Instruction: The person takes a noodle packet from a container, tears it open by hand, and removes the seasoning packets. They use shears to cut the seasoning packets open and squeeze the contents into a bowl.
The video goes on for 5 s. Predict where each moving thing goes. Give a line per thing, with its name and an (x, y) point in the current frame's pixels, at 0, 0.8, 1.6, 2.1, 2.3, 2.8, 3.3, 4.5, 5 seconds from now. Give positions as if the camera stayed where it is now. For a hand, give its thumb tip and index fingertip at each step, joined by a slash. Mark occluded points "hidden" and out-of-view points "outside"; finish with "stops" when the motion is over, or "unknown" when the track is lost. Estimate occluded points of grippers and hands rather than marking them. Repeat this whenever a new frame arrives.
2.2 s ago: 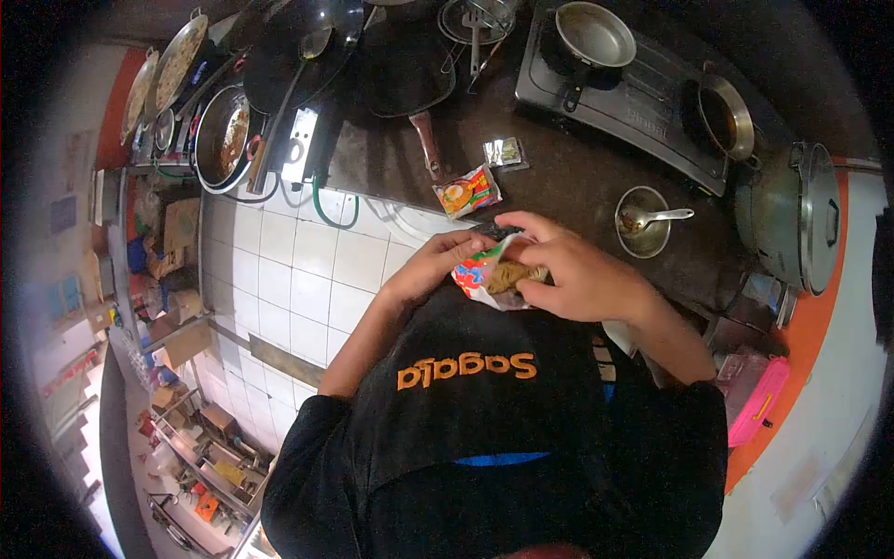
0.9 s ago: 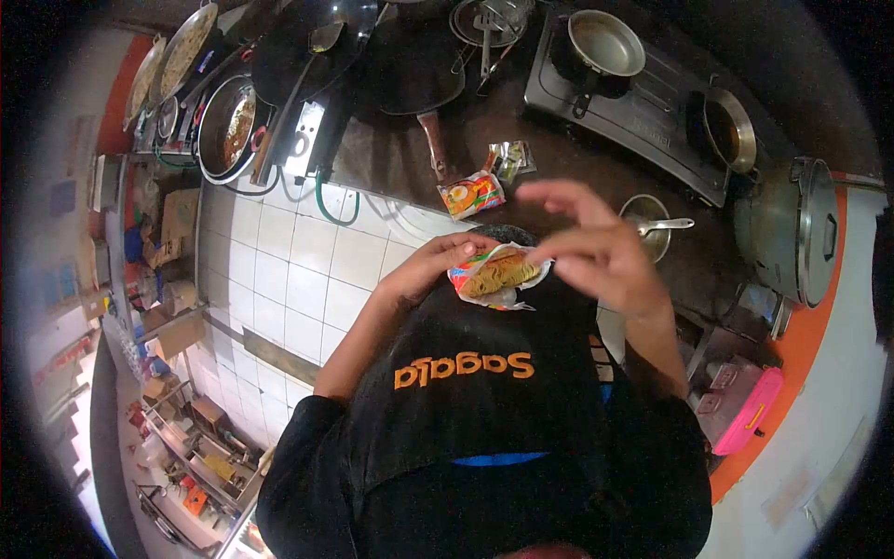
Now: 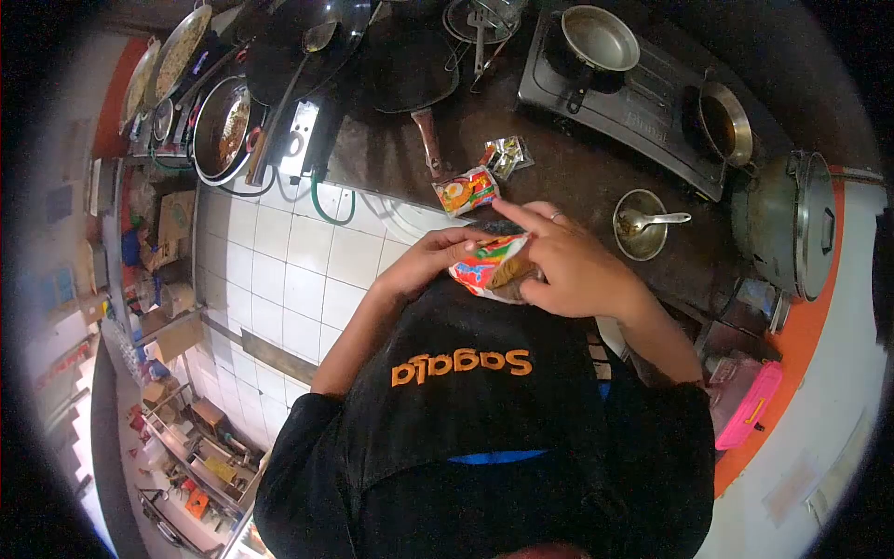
opened instant noodle packet: (492, 267) (493, 261) (468, 196) (470, 195) (470, 195) (470, 195) (470, 195) hidden hidden
silver foil seasoning packet: (513, 154) hidden hidden hidden hidden hidden hidden (337, 280) (224, 430)
silver foil seasoning packet: hidden (531, 150) (516, 154) (513, 155) (511, 159) (509, 156) (507, 157) (426, 210) (216, 410)
left hand: (476, 243)/(492, 240) (470, 247)/(488, 225) (450, 225)/(443, 215) (384, 344)/(381, 344) (378, 343)/(377, 341) (381, 325)/(377, 323) (377, 319)/(372, 317) (332, 274)/(335, 275) (227, 426)/(228, 422)
right hand: (529, 276)/(531, 262) (563, 140)/(560, 134) (490, 198)/(492, 187) (529, 158)/(544, 150) (520, 165)/(534, 159) (524, 155)/(533, 152) (510, 144)/(514, 138) (419, 206)/(415, 191) (212, 413)/(208, 403)

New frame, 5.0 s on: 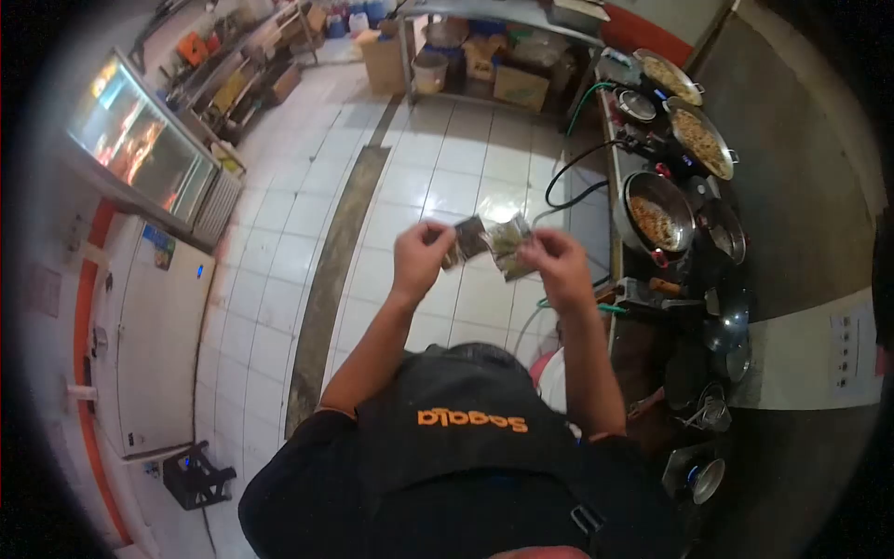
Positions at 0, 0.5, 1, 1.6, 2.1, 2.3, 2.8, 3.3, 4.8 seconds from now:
silver foil seasoning packet: (467, 240) (416, 160) (433, 79) (395, 38) (381, 15) (382, 7) (393, 0) outside (305, 86)
silver foil seasoning packet: (511, 247) (440, 157) (441, 78) (398, 38) (386, 11) (384, 7) outside outside (305, 84)
kitchen shears: hidden hidden hidden (420, 1) (420, 1) (420, 1) (420, 1) (419, 0) (343, 41)
left hand: (454, 234)/(453, 234) (409, 143)/(414, 146) (425, 67)/(434, 73) (386, 30)/(395, 35) (375, 14)/(379, 18) (376, 9)/(380, 12) outside/(390, 1) outside (304, 86)/(306, 90)
right hand: (527, 253)/(525, 238) (443, 145)/(443, 142) (444, 70)/(445, 71) (405, 31)/(401, 32) (389, 6)/(391, 1) outside outside (414, 2)/(416, 3) (344, 38)/(341, 41)

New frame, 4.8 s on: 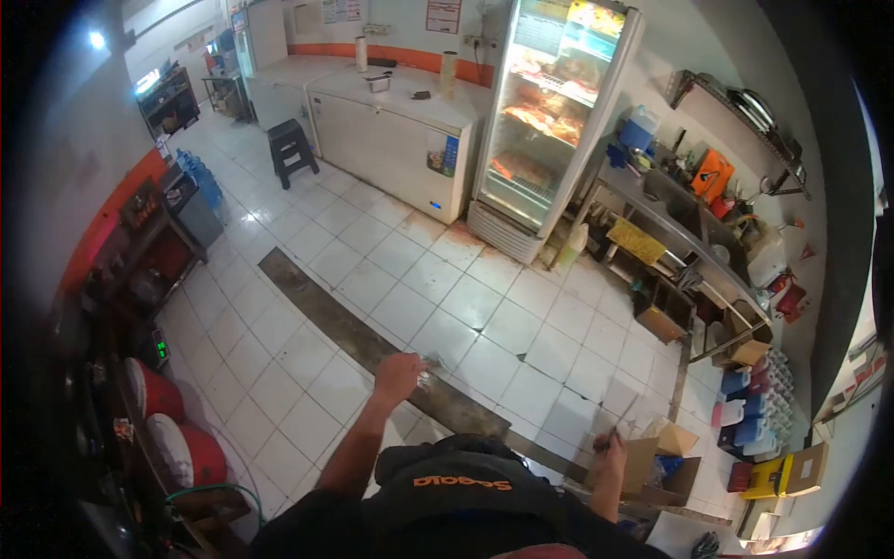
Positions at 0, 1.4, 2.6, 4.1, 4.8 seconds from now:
silver foil seasoning packet: (429, 369) (255, 289) (168, 207) (69, 318) (69, 346)
silver foil seasoning packet: (429, 369) (255, 289) (168, 207) (69, 318) (69, 346)
kitchen shears: (612, 430) (296, 226) hidden (59, 303) (67, 313)
left hand: (426, 367)/(420, 369) (249, 290)/(251, 295) (159, 214)/(161, 218) (70, 312)/(70, 318) (70, 341)/(70, 347)
right hand: (611, 433)/(611, 428) (288, 231)/(297, 236) (167, 202)/(165, 199) (68, 311)/(65, 312) (76, 312)/(77, 321)

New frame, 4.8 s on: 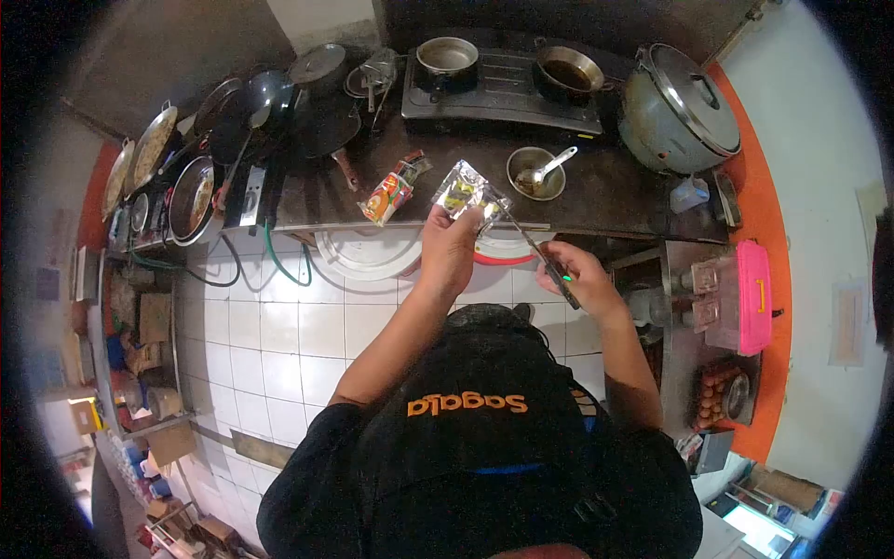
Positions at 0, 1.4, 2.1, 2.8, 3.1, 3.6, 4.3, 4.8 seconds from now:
silver foil seasoning packet: (468, 194) (459, 187) (481, 183) (451, 182) (441, 168) (478, 164) (516, 189) (527, 179)
silver foil seasoning packet: (468, 194) (459, 187) (481, 183) (451, 182) (441, 168) (478, 164) (516, 189) (527, 179)
kitchen shears: (539, 252) (508, 222) (501, 190) (479, 184) (478, 183) (486, 186) stops
metal spoon: (548, 168) (548, 168) (548, 168) (548, 168) (548, 168) (552, 162) (591, 184) (594, 159)
left hand: (476, 209)/(470, 192) (465, 197)/(462, 184) (482, 186)/(485, 181) (456, 183)/(458, 179) (445, 171)/(449, 168) (484, 166)/(483, 163) (519, 189)/(513, 186) (527, 188)/(526, 184)
right hand: (541, 280)/(538, 252) (510, 243)/(509, 223) (496, 196)/(499, 197) (480, 205)/(486, 199) (491, 201)/(491, 201) (564, 151)/(567, 157) (608, 210)/(609, 211) (577, 187)/(578, 180)

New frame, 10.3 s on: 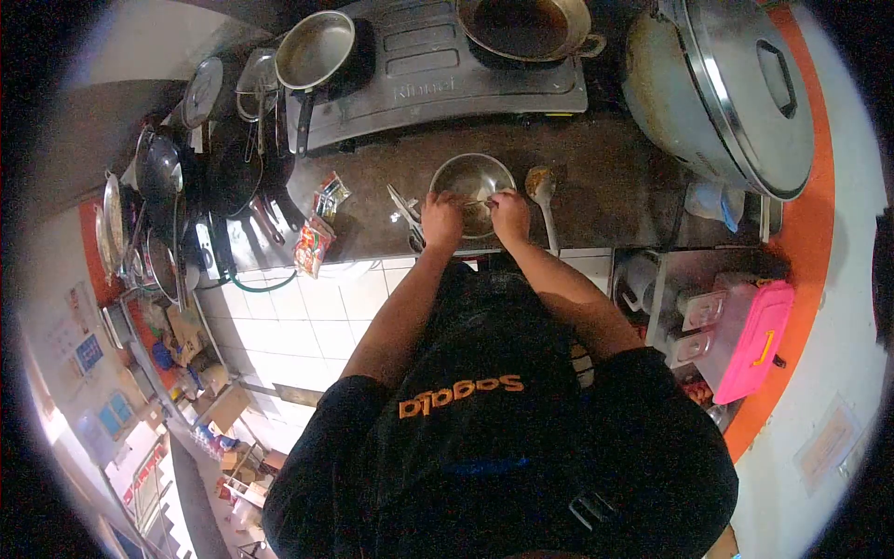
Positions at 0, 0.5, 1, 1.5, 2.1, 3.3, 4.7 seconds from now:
silver foil seasoning packet: (476, 205) (476, 206) (475, 206) (458, 199) (397, 210) stops
silver foil seasoning packet: (476, 205) (476, 206) (475, 206) (458, 199) (397, 210) stops
clear sauce and oil sachets: (330, 196) (330, 196) (330, 196) (330, 196) (330, 196) (348, 188) (349, 224)
left hand: (457, 209)/(459, 203) (459, 210)/(462, 204) (463, 206)/(462, 200) (447, 200)/(444, 198) (371, 224)/(356, 219) (343, 182)/(337, 179) (328, 201)/(338, 202)
right hand: (492, 209)/(489, 203) (493, 206)/(490, 202) (489, 205)/(486, 200) (483, 200)/(488, 178) (530, 219)/(536, 207) (449, 256)/(461, 244) (341, 217)/(350, 201)

